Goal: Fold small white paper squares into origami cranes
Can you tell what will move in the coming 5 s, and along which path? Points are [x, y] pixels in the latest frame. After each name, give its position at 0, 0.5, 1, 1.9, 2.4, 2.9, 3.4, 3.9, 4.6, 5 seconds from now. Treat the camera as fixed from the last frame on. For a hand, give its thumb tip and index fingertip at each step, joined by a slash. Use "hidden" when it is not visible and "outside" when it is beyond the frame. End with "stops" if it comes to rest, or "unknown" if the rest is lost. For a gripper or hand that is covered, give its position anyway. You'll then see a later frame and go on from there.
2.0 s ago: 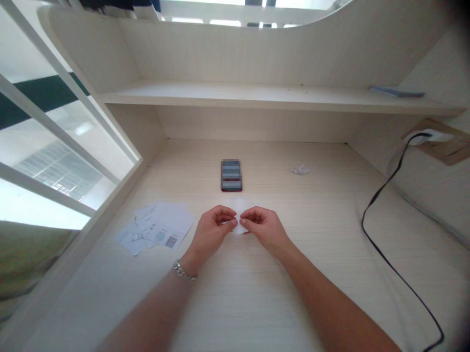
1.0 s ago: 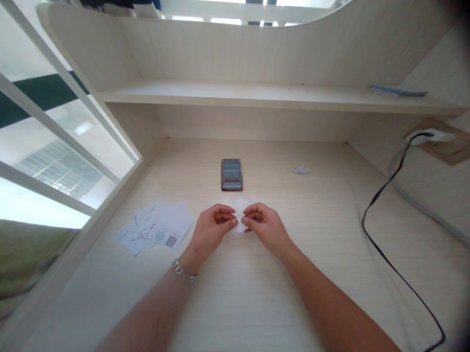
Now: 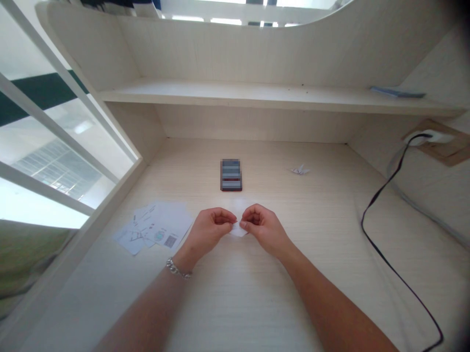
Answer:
small folded white paper: [238, 228] [239, 228] [239, 233] [240, 229] [234, 215] [241, 217] [239, 219] [240, 224] [239, 219] [238, 217]
left hand: [232, 226]/[236, 220] [239, 228]/[238, 221] [239, 230]/[235, 223] [238, 226]/[236, 220] [230, 214]/[230, 208] [238, 221]/[242, 214] [240, 220]/[241, 218] [239, 224]/[240, 221] [238, 221]/[238, 217] [239, 220]/[237, 213]
right hand: [241, 224]/[244, 219] [243, 228]/[241, 222] [247, 232]/[243, 228] [247, 228]/[244, 221] [242, 220]/[234, 214] [242, 215]/[240, 215] stops

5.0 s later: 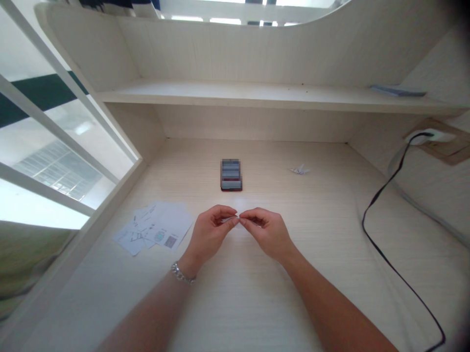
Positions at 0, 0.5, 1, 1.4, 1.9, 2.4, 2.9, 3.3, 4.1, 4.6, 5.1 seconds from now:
small folded white paper: [238, 217] [238, 219] [237, 220] [237, 219] [237, 220] [238, 223] [238, 222] [240, 227] [237, 240] [239, 231] [236, 232]
left hand: [239, 221]/[236, 213] [237, 220]/[235, 216] [235, 218]/[236, 209] [234, 217]/[231, 212] [235, 218]/[232, 215] [236, 223]/[236, 220] [235, 219]/[230, 214] [238, 226]/[240, 229] [230, 236]/[239, 241] [234, 227]/[237, 231] [232, 228]/[239, 229]
right hand: [243, 221]/[239, 219] [241, 221]/[240, 223] [242, 220]/[240, 224] [242, 221]/[238, 222] [243, 221]/[240, 223] [243, 226]/[239, 228] [245, 222]/[239, 220] [244, 227]/[241, 231] [245, 235]/[243, 239] [247, 228]/[239, 230] [241, 229]/[240, 235]

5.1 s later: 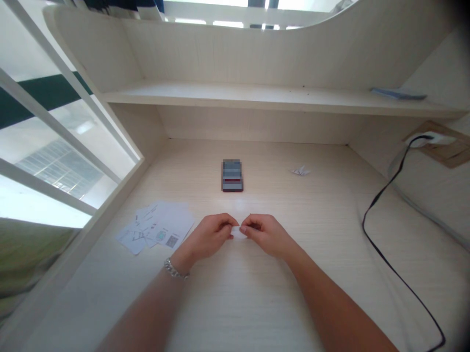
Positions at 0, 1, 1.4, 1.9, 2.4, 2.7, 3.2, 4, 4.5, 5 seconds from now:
small folded white paper: [238, 232] [241, 214] [238, 218] [237, 216] [237, 216] [238, 217] [240, 221] stops
left hand: [233, 228]/[240, 229] [244, 223]/[242, 220] [239, 221]/[240, 224] [238, 219]/[238, 212] [238, 219]/[237, 209] [240, 220]/[240, 213] [241, 221]/[242, 218] [238, 224]/[240, 223] [240, 223]/[241, 221] [239, 221]/[239, 216]
right hand: [243, 229]/[242, 234] [244, 216]/[243, 222] [244, 219]/[242, 213] [243, 218]/[239, 213] [243, 218]/[239, 213] [243, 219]/[241, 215] stops

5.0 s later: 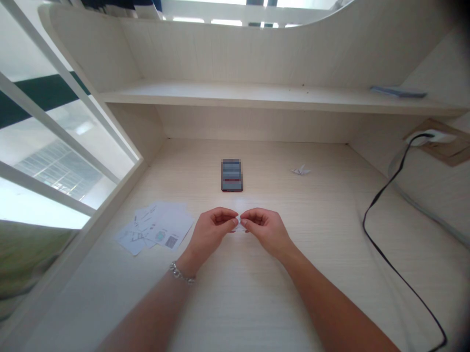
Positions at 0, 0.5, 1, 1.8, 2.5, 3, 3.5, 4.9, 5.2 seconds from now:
right hand: [242, 222]/[240, 219] [242, 222]/[242, 218] [242, 221]/[244, 218] [242, 222]/[246, 220] [244, 220]/[245, 213] [243, 221]/[244, 215] [242, 224]/[243, 217] [249, 229]/[243, 221] [244, 228]/[245, 221]

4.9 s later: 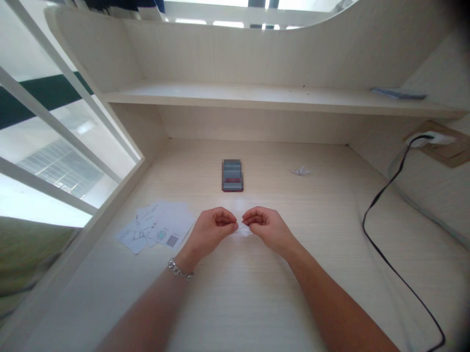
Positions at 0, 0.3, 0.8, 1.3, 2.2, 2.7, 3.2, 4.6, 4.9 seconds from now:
small folded white paper: [242, 228] [240, 227] [241, 226] [241, 222] [241, 215] [241, 217] [239, 208] [239, 222] [240, 225]
left hand: [239, 226]/[236, 224] [235, 227]/[237, 221] [238, 224]/[236, 219] [238, 222]/[237, 218] [236, 216]/[231, 210] [238, 218]/[233, 211] [233, 212]/[229, 207] [242, 223]/[242, 221] [240, 225]/[241, 223]
right hand: [249, 229]/[243, 220] [245, 227]/[245, 221] [249, 226]/[244, 217] [246, 221]/[246, 214] [250, 211]/[251, 207] [248, 215]/[250, 208] [254, 208]/[253, 204] [241, 224]/[240, 221] [241, 225]/[241, 221]

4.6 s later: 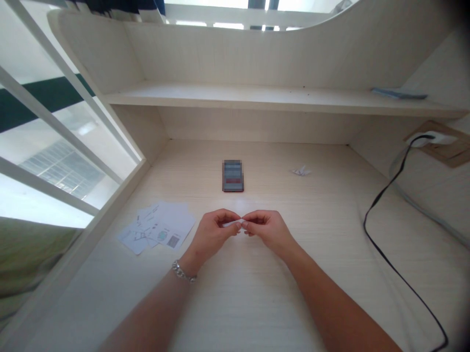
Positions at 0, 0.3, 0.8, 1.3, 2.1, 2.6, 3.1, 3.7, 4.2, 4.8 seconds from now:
left hand: [243, 224]/[243, 222] [241, 225]/[242, 224] [242, 225]/[242, 222] [241, 223]/[240, 215] [240, 222]/[238, 215] [239, 221]/[234, 214] [238, 220]/[233, 215] [239, 222]/[234, 217] [238, 228]/[240, 222] [240, 229]/[242, 225]
right hand: [242, 225]/[241, 221] [242, 226]/[241, 222] [243, 224]/[240, 222] [246, 222]/[241, 221] [244, 223]/[241, 225] [244, 220]/[242, 225] [245, 222]/[243, 224] [243, 224]/[242, 227] [245, 228]/[243, 232] [246, 229]/[241, 231]

